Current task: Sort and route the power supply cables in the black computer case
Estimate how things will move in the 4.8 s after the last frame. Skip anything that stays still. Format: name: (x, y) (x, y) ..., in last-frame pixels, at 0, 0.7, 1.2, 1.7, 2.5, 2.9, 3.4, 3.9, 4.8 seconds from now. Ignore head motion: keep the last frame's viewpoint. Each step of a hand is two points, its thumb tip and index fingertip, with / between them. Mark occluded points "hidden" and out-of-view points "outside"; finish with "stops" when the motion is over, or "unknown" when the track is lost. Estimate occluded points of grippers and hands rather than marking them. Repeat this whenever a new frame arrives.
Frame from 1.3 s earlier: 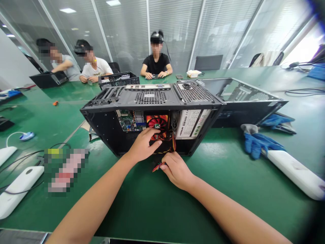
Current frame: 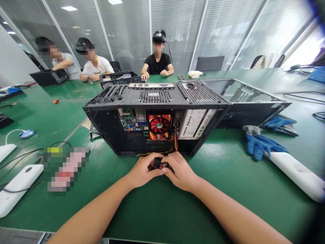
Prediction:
multicolored power supply cable bundle: (160, 164) (159, 165) (160, 163) (162, 165) (160, 163) (159, 167) (160, 164) (157, 161) (156, 157)
left hand: (164, 171)/(163, 160) (161, 171)/(162, 161) (160, 168)/(162, 160) (162, 171)/(163, 161) (159, 166)/(160, 163) (160, 175)/(160, 172) (156, 169)/(157, 165) (155, 166)/(156, 160) (155, 161)/(156, 157)
right hand: (163, 168)/(162, 166) (163, 164)/(164, 168) (164, 166)/(159, 160) (163, 167)/(164, 166) (164, 164)/(162, 161) (163, 166)/(163, 167) (163, 166)/(161, 160) (161, 161)/(162, 161) (160, 155)/(161, 157)

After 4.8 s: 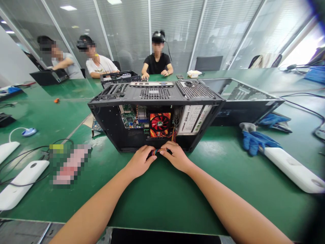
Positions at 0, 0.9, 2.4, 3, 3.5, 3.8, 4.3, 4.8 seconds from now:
multicolored power supply cable bundle: (156, 152) (159, 154) (160, 155) (159, 159) stops
left hand: (155, 156)/(157, 152) (158, 159)/(156, 154) (160, 159)/(158, 162) (160, 162)/(158, 167) (160, 161)/(158, 164) (159, 161)/(156, 165) (160, 161)/(157, 165) (160, 160)/(158, 163)
right hand: (160, 151)/(161, 152) (163, 151)/(163, 155) (164, 154)/(163, 156) (162, 158)/(161, 157) stops

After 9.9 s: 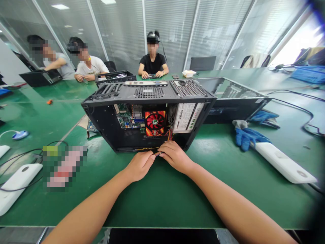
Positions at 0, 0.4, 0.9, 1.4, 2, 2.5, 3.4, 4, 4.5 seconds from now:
left hand: (155, 156)/(149, 163) (155, 156)/(151, 161) (155, 155)/(152, 161) (156, 156)/(153, 162) (155, 156)/(158, 164) (155, 158)/(152, 162) (156, 157)/(152, 162) (155, 156)/(152, 164) (155, 156)/(151, 160)

